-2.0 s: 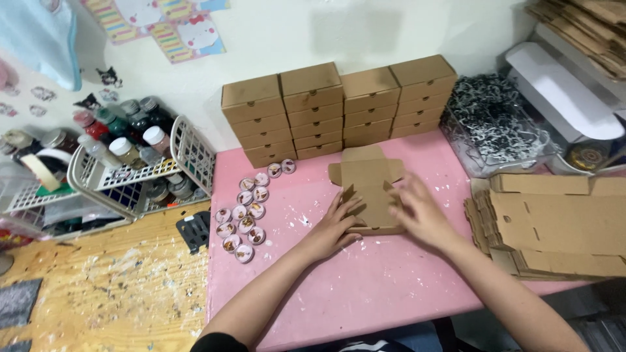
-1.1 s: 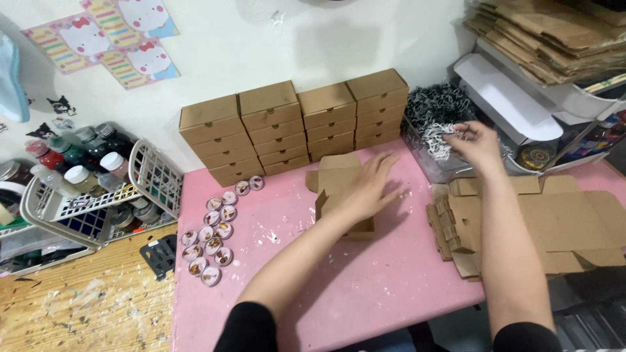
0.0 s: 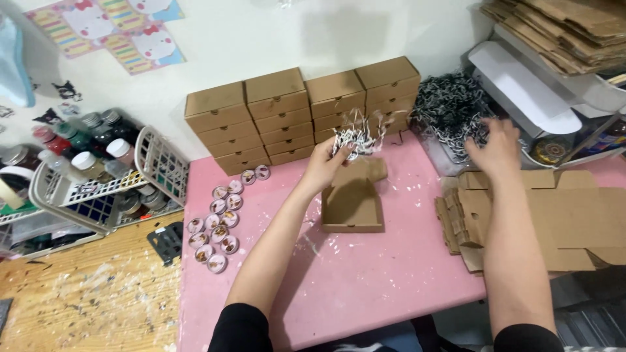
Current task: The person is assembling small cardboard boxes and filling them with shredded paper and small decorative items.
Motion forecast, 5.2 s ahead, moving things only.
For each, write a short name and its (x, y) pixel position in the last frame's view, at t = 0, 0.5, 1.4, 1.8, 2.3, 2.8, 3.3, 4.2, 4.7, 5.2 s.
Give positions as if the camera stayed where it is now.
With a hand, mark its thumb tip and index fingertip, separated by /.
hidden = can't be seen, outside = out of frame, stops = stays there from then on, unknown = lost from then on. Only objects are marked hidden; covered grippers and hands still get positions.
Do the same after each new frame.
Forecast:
small brown cardboard box: (352, 200) (352, 200) (339, 200) (340, 199) (351, 200) (353, 194) (352, 193) (355, 193) stops
clump of black and white shredded paper: (356, 139) (346, 181) (342, 208) (341, 214) (351, 214) (362, 207) stops
black paper strand: (399, 138) (399, 138) (399, 138) (399, 138) (407, 142) (413, 145) (412, 132) hidden hidden hidden
left hand: (351, 146)/(354, 147) (341, 183)/(344, 173) (327, 210)/(333, 197) (321, 202)/(328, 193) (331, 201)/(331, 191) (364, 234)/(360, 220) (366, 233)/(359, 219) (367, 231)/(363, 219) (369, 232)/(365, 215) (369, 228)/(367, 205)
right hand: (470, 140)/(484, 123) (354, 201)/(349, 175) (360, 208)/(350, 199) (365, 214)/(354, 215) (401, 175)/(396, 158) (400, 160)/(404, 147) (409, 144)/(408, 135) (458, 156)/(457, 147) (450, 167)/(463, 156) (447, 145)/(450, 142)

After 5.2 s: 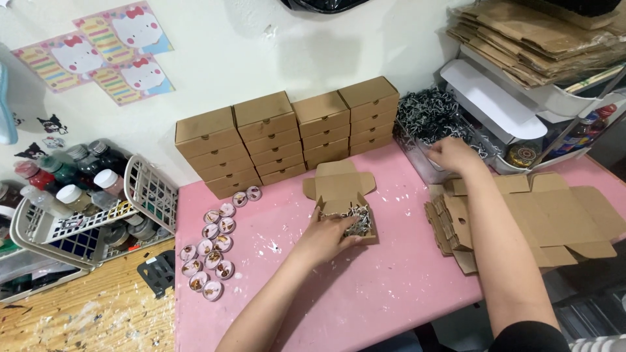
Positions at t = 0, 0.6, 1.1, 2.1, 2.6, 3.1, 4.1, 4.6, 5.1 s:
small brown cardboard box: (344, 203) (339, 221) (341, 218) (342, 215) (321, 210) stops
clump of black and white shredded paper: (355, 219) (339, 225) (347, 224) (349, 222) (346, 223) (343, 226) hidden hidden (336, 232)
small clear plastic bag: (423, 156) (340, 188) (358, 170) (352, 175) (354, 168) (354, 174) (324, 253) (311, 259) (307, 238)
left hand: (361, 241)/(358, 219) (334, 221)/(321, 188) (340, 229)/(330, 208) (316, 203)/(317, 198) (330, 212)/(342, 201) (334, 217)/(330, 217) (311, 233)/(308, 217) (311, 235)/(310, 225) (292, 220)/(291, 217)
right hand: (428, 156)/(430, 153) (362, 190)/(362, 179) (372, 175)/(375, 169) (365, 180)/(367, 174) (373, 172)/(373, 169) (365, 182)/(372, 166) (330, 234)/(326, 214) (332, 239)/(329, 236) (324, 254)/(323, 255)

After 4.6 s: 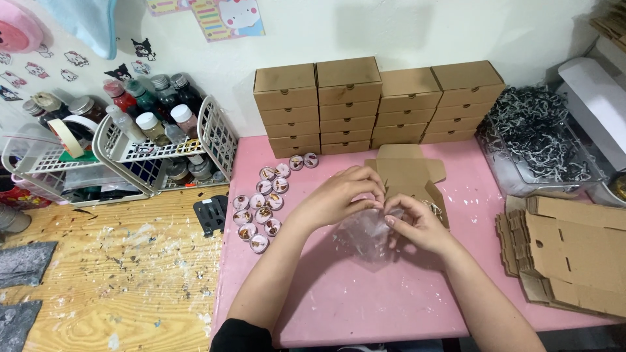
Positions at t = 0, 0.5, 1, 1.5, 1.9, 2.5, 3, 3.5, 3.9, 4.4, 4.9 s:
small clear plastic bag: (366, 235) (364, 213) (326, 163) (312, 160) (311, 164) (361, 223) (380, 231) (380, 238) (379, 232) (385, 210) (380, 199)
small round pink decorated tin: (273, 227) (273, 228) (273, 228) (273, 229) (318, 215) (401, 177) (387, 191) (387, 213) (384, 221) (389, 202) (381, 198)
left hand: (377, 211)/(378, 201) (357, 191)/(355, 188) (320, 160)/(313, 156) (307, 157)/(297, 154) (306, 156)/(299, 153) (358, 197)/(353, 197) (373, 219)/(378, 214) (377, 219)/(381, 214) (380, 211)/(381, 205) (385, 194)/(379, 179) (371, 177)/(370, 173)
right hand: (388, 220)/(385, 216) (376, 232)/(374, 234) (348, 243)/(341, 235) (276, 242)/(277, 215) (323, 230)/(317, 207) (408, 187)/(406, 169) (400, 200)/(391, 182) (396, 209)/(387, 202) (397, 208)/(388, 211) (400, 194)/(392, 191) (396, 205)/(391, 185)

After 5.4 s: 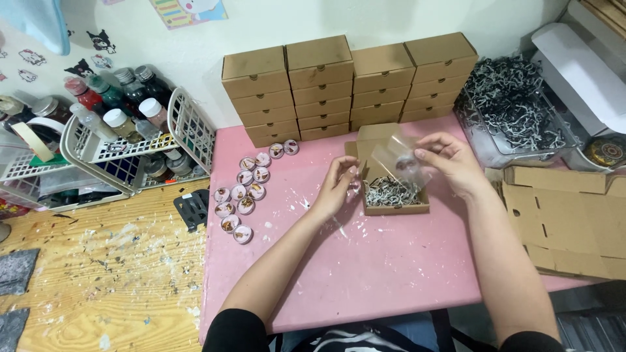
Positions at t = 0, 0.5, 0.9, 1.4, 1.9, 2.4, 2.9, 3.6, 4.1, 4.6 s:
small brown cardboard box: (392, 184) (390, 174) (388, 167) (391, 173) (389, 172) (393, 174) (384, 167) (377, 174) (373, 172) (372, 171)
clump of black and white shredded paper: (392, 193) (392, 193) (392, 193) (392, 193) (392, 193) (390, 196) (380, 173) (375, 174) hidden hidden
small clear plastic bag: (401, 162) (394, 188) (385, 190) (394, 192) (394, 192) (394, 198) (384, 175) (376, 175) hidden hidden
small round pink decorated tin: (406, 165) (399, 192) (393, 191) (397, 192) (397, 192) (397, 200) (384, 178) (374, 179) hidden hidden
left hand: (355, 170)/(358, 163) (358, 178)/(358, 167) (378, 199)/(361, 167) (386, 222)/(362, 169) (382, 221)/(368, 172) (385, 230)/(370, 173) (378, 200)/(347, 156) (371, 199)/(341, 157) (371, 196)/(338, 155) (359, 179)/(346, 158)
right hand: (419, 155)/(418, 143) (398, 178)/(391, 171) (388, 196)/(383, 175) (404, 178)/(415, 159) (416, 165)/(426, 153) (416, 172)/(414, 167) (414, 170)/(408, 155) (412, 162)/(399, 161) (391, 181)/(392, 151) (382, 186)/(382, 160)

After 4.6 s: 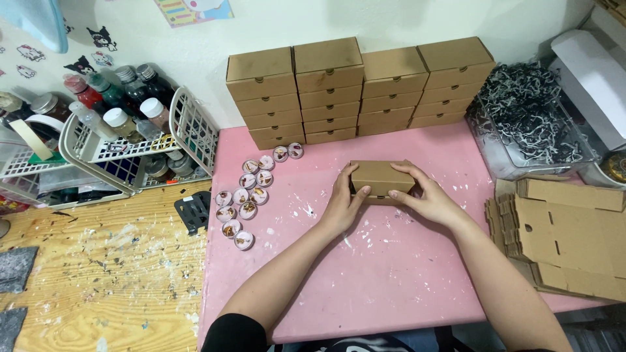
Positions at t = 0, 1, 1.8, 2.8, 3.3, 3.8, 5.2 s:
small brown cardboard box: (381, 181) (381, 176) (396, 148) (400, 44) stops
small brown cardboard box: (573, 235) (573, 235) (573, 235) (573, 235) (573, 235) (573, 235) (398, 169)
left hand: (367, 187)/(354, 165) (360, 183)/(356, 163) (357, 170)/(347, 141) (343, 116)/(323, 77) (483, 225)/(488, 201) (509, 247)/(522, 210) (360, 212)/(349, 152)
right hand: (391, 195)/(391, 167) (401, 182)/(412, 149) (426, 157)/(424, 142) (419, 77)/(470, 48) (504, 193)/(533, 206) (517, 194)/(527, 198) (388, 227)/(376, 217)

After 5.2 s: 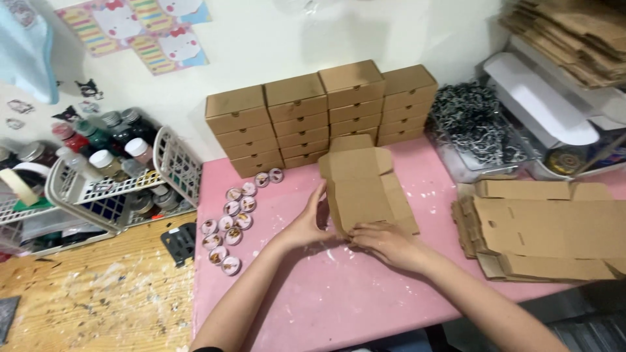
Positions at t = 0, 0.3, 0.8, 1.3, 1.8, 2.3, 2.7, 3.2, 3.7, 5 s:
small brown cardboard box: (364, 191) (347, 191) (351, 198) (355, 211) (356, 205) (356, 202) (357, 202) (361, 200) (361, 198) (371, 197)
clump of black and white shredded paper: hidden hidden hidden hidden hidden hidden hidden hidden (461, 141) (407, 137)
left hand: (338, 235)/(323, 179) (342, 237)/(332, 213) (342, 234)/(333, 214) (350, 257)/(347, 213) (353, 260)/(347, 207) (351, 243)/(342, 236) (352, 243)/(345, 239) (350, 241)/(350, 228) (350, 237)/(352, 221) (399, 134)/(399, 130)
right hand: (364, 247)/(353, 238) (356, 250)/(346, 243) (390, 238)/(384, 191) (364, 242)/(363, 193) (380, 203)/(365, 196) (371, 220)/(376, 223) (373, 214)/(381, 231) (431, 168)/(437, 151) (470, 150)/(474, 142) (485, 140)/(488, 126)

